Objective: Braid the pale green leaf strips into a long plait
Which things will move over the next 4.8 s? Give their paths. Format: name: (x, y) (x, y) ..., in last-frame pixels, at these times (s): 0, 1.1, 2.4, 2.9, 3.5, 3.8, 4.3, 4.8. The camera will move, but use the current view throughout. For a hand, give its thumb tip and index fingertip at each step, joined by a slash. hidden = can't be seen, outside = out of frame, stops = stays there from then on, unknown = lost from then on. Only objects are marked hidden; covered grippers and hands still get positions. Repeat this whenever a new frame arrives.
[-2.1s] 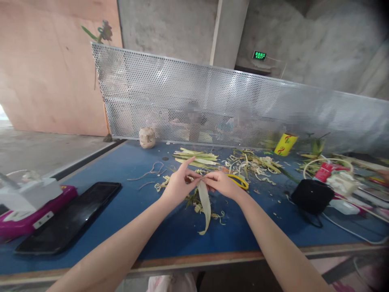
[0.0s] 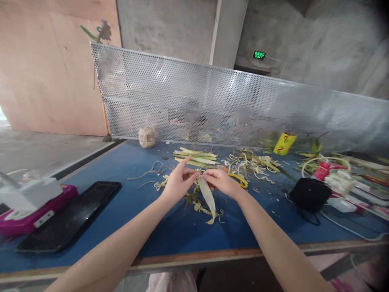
wide pale leaf strip: (207, 196) (202, 196) (205, 192) (205, 190) (204, 188) (204, 188) (203, 181) (204, 173)
red and yellow scissors: (238, 180) (238, 180) (238, 180) (238, 180) (238, 180) (238, 180) (238, 180) (226, 183)
left hand: (199, 173)/(192, 156) (200, 179)/(195, 158) (202, 177)/(196, 162) (201, 176)/(196, 160) (202, 177)/(196, 160) (200, 177)/(197, 159) (196, 174)/(189, 155) (194, 170)/(181, 154)
right hand: (201, 175)/(204, 183) (200, 177)/(202, 185) (201, 177)/(202, 183) (201, 176)/(204, 183) (201, 175)/(205, 183) (201, 176)/(205, 184) (215, 171)/(215, 174) (238, 187)/(234, 185)

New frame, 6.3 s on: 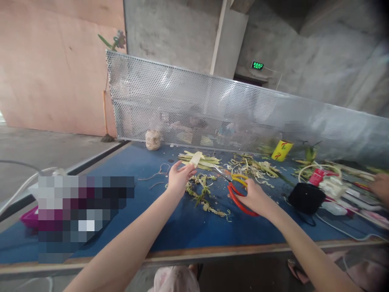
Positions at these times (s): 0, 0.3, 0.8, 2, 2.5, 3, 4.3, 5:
wide pale leaf strip: (196, 159) (197, 161) (196, 170) (193, 170) (194, 214) (194, 214) (194, 214) (205, 192)
red and yellow scissors: (236, 187) (227, 189) (220, 187) (221, 187) (237, 187) (235, 190) (247, 186) (247, 186)
left hand: (193, 165)/(183, 160) (194, 166)/(185, 161) (198, 168)/(189, 162) (199, 169)/(191, 162) (200, 167)/(190, 161) (206, 172)/(197, 158) (196, 172)/(192, 159) (197, 168)/(190, 159)
right hand: (231, 193)/(244, 187) (223, 196)/(233, 186) (215, 194)/(225, 188) (218, 191)/(224, 192) (235, 187)/(242, 193) (232, 179)/(237, 180) (196, 196)/(198, 197) (207, 186)/(211, 187)

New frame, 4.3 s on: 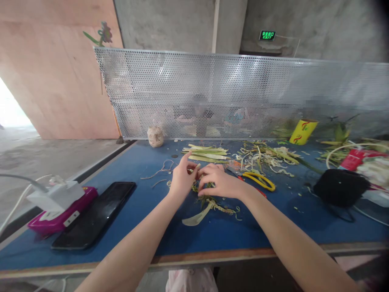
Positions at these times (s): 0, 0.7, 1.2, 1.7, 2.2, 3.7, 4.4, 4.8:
wide pale leaf strip: (198, 217) (207, 189) hidden hidden hidden hidden hidden hidden
left hand: (198, 167)/(192, 153) (198, 163)/(191, 154) (205, 166)/(199, 158) (206, 168)/(198, 156) (203, 170)/(196, 151) (204, 172)/(198, 150) stops
right hand: (198, 194)/(201, 195) (210, 182)/(214, 183) (206, 165)/(204, 167) (208, 166)/(205, 169) (205, 169)/(203, 171) (205, 169)/(201, 162) (207, 169)/(205, 170) (208, 169)/(208, 172)

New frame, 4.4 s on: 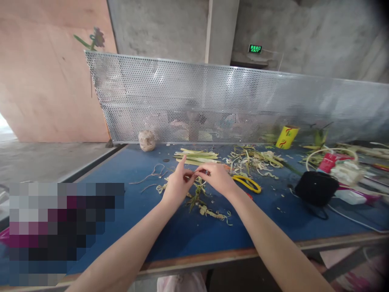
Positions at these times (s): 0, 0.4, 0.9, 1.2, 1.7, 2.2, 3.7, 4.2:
left hand: (196, 175)/(188, 155) (194, 177)/(190, 157) (202, 190)/(193, 166) (197, 175)/(186, 156) (199, 174)/(184, 153) (196, 175)/(184, 151) (201, 175)/(184, 151) (197, 170)/(176, 155)
right hand: (197, 174)/(195, 175) (198, 173)/(198, 177) (203, 168)/(205, 172) (204, 162)/(204, 166) (199, 169)/(199, 172) (198, 168)/(199, 175) (200, 170)/(206, 180) (196, 174)/(197, 172)

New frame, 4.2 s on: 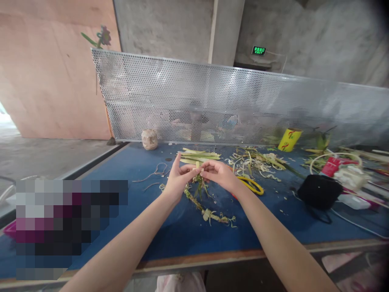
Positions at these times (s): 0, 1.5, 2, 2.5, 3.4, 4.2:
left hand: (201, 169)/(180, 154) (197, 166)/(173, 154) (197, 167)/(174, 152) (199, 168)/(178, 152) (199, 170)/(181, 156) (197, 174)/(185, 146)

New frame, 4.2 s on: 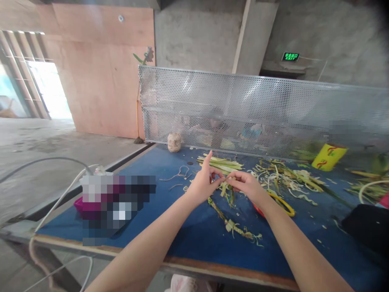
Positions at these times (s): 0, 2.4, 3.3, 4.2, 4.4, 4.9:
right hand: (227, 180)/(226, 182) (192, 159)/(187, 160) (227, 175)/(221, 174) (224, 174)/(218, 175) (225, 175)/(219, 176) (218, 183)/(215, 172)

